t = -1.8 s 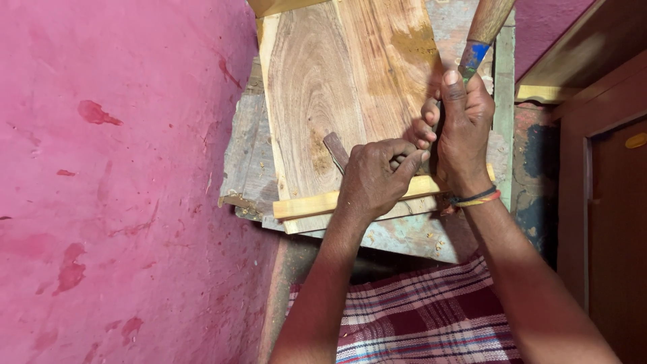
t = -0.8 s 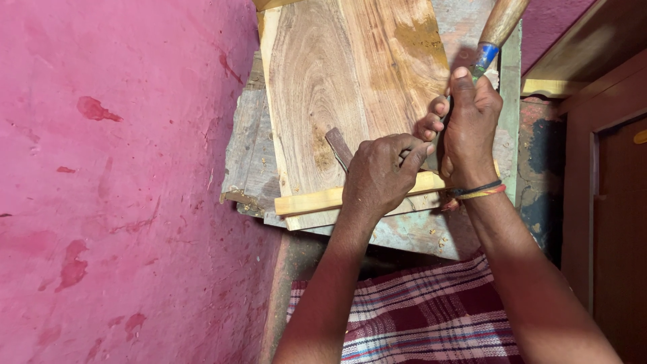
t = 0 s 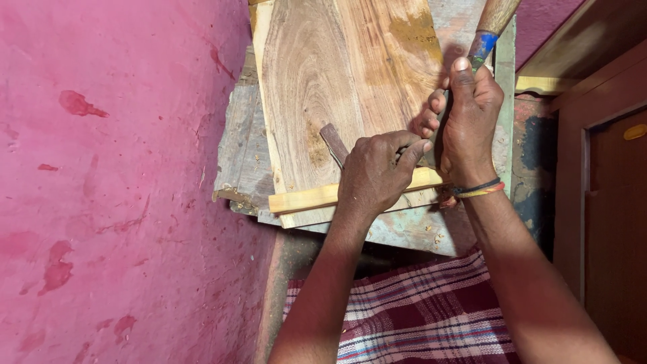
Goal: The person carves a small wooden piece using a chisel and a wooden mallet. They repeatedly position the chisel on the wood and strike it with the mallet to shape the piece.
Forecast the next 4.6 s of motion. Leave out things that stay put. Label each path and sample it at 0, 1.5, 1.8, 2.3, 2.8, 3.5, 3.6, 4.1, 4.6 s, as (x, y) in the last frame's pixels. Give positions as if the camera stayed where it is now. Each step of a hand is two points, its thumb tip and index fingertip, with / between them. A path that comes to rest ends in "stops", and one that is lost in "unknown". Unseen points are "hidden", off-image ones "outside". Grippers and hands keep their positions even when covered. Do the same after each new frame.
wide chisel with wooden handle and blue ferrule: (475, 63) (460, 57) (464, 57) (467, 58) (467, 58) (456, 60) (457, 60) (482, 53) outside
left hand: (429, 145)/(422, 147) (432, 148)/(421, 153) (431, 150)/(419, 156) (433, 151)/(419, 156) (433, 153)/(416, 160) (434, 153)/(417, 161) (434, 152)/(418, 160) (438, 161)/(420, 163) (446, 180)/(426, 164)
right hand: (464, 60)/(451, 84) (454, 54)/(441, 83) (459, 54)/(442, 85) (463, 56)/(443, 88) (461, 57)/(445, 90) (447, 56)/(438, 92) (449, 55)/(438, 92) (476, 50)/(458, 81) outside

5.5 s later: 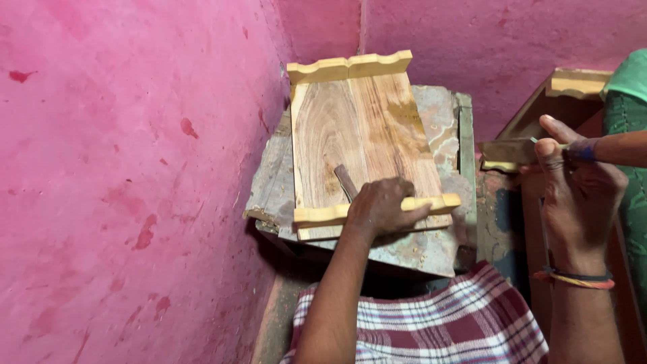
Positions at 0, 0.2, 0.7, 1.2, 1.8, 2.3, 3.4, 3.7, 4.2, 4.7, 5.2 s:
wide chisel with wooden handle and blue ferrule: (566, 151) (532, 184) (455, 285) (440, 291) (439, 276) (440, 271) (436, 254) (442, 271) (438, 267) stops
left hand: (423, 209)/(406, 202) (412, 179)/(404, 193) (427, 218)/(429, 222) (413, 232)/(401, 234) (415, 225)/(402, 203) (418, 233)/(402, 207) (422, 233)/(403, 209) (424, 230)/(406, 214) (425, 219)/(411, 215) (420, 217)/(408, 220) (418, 213)/(408, 218)
right hand: (541, 143)/(544, 125) (508, 180)/(513, 160) (458, 280)/(455, 249) (435, 300)/(440, 265) (435, 284)/(438, 251) (438, 281)/(439, 251) (434, 259)/(434, 233) (439, 277)/(438, 250) (437, 275)/(437, 249) stops

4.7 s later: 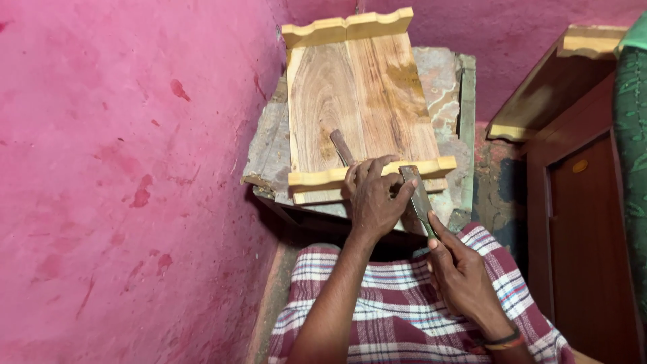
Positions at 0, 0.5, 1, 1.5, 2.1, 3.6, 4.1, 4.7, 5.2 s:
wide chisel with wooden handle and blue ferrule: (431, 234) (430, 234) (428, 235) (426, 228) (430, 233) (432, 232) (424, 216) (435, 234) (434, 235)
left hand: (415, 185)/(404, 189) (414, 181)/(404, 187) (411, 179)/(403, 186) (411, 175)/(404, 183) (410, 183)/(402, 191) (410, 187)/(400, 194) (405, 175)/(402, 184) (411, 184)/(403, 193) (412, 184)/(405, 190)
right hand: (428, 239)/(430, 215) (427, 241)/(429, 217) (429, 238)/(428, 212) (425, 235)/(426, 211) (428, 240)/(427, 213) (428, 238)/(428, 217) (423, 225)/(425, 203) (431, 241)/(434, 219) (432, 241)/(433, 220)

